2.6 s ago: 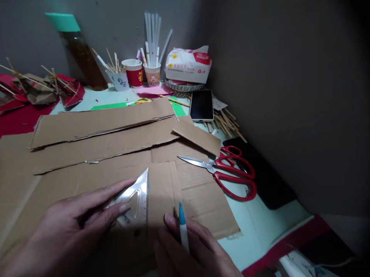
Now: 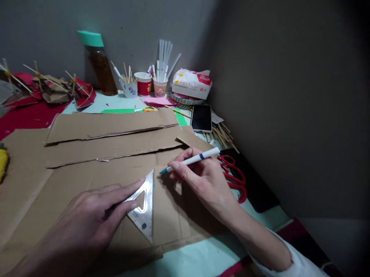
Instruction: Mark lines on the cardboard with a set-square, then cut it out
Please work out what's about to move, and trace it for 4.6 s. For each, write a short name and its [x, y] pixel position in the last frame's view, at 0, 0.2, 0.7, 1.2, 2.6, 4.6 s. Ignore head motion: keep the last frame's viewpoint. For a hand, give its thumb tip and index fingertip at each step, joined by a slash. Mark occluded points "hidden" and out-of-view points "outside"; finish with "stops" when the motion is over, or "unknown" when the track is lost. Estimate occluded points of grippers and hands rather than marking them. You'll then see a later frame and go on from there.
clear plastic set-square: [143, 205] [143, 205] [143, 204] [143, 204] [144, 203] [98, 210]
white marker with blue tip: [190, 160] [185, 160] [182, 161] [181, 161] [198, 241] [190, 209]
left hand: [138, 202]/[151, 178] [137, 201]/[149, 178] [138, 202]/[149, 180] [142, 197]/[150, 181] [141, 203]/[146, 180] [83, 194]/[96, 183]
right hand: [170, 160]/[176, 168] [170, 157]/[171, 165] [167, 159]/[168, 166] [166, 158]/[167, 167] [176, 234]/[171, 252] [179, 226]/[170, 212]

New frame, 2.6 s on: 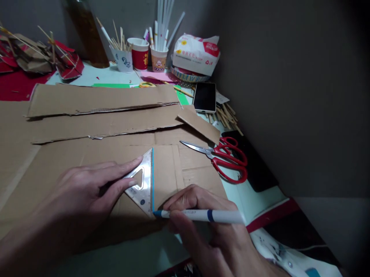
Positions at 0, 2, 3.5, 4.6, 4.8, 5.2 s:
clear plastic set-square: [142, 181] [93, 186] [110, 179] [107, 178] stops
white marker with blue tip: [198, 215] [190, 187] [190, 187] [192, 198] [192, 197] [200, 200]
left hand: [138, 180]/[143, 159] [74, 170]/[90, 161] [97, 170]/[97, 157] [93, 169]/[100, 156] [95, 171]/[102, 156] [97, 172]/[106, 155]
right hand: [175, 209]/[170, 225] [178, 202]/[169, 190] [178, 203]/[169, 189] [182, 209]/[166, 190] [182, 209]/[169, 192] [191, 220]/[175, 178]

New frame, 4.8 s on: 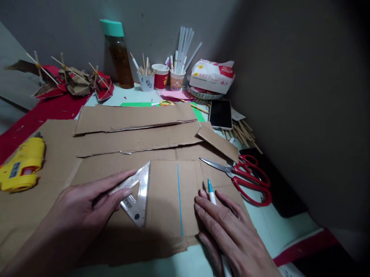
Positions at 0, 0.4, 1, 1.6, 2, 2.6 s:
white marker with blue tip: [217, 219] [236, 227] [181, 162] [178, 162] [178, 168] [184, 217]
right hand: [207, 230]/[193, 211] [230, 247]/[206, 201] [166, 160]/[169, 163] [164, 162]/[165, 164] [164, 166]/[166, 173] [164, 215]/[166, 229]

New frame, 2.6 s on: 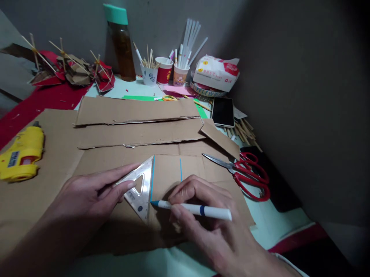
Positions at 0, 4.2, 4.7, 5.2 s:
clear plastic set-square: [140, 187] [143, 177] stops
white marker with blue tip: [191, 209] hidden [260, 128] [239, 141]

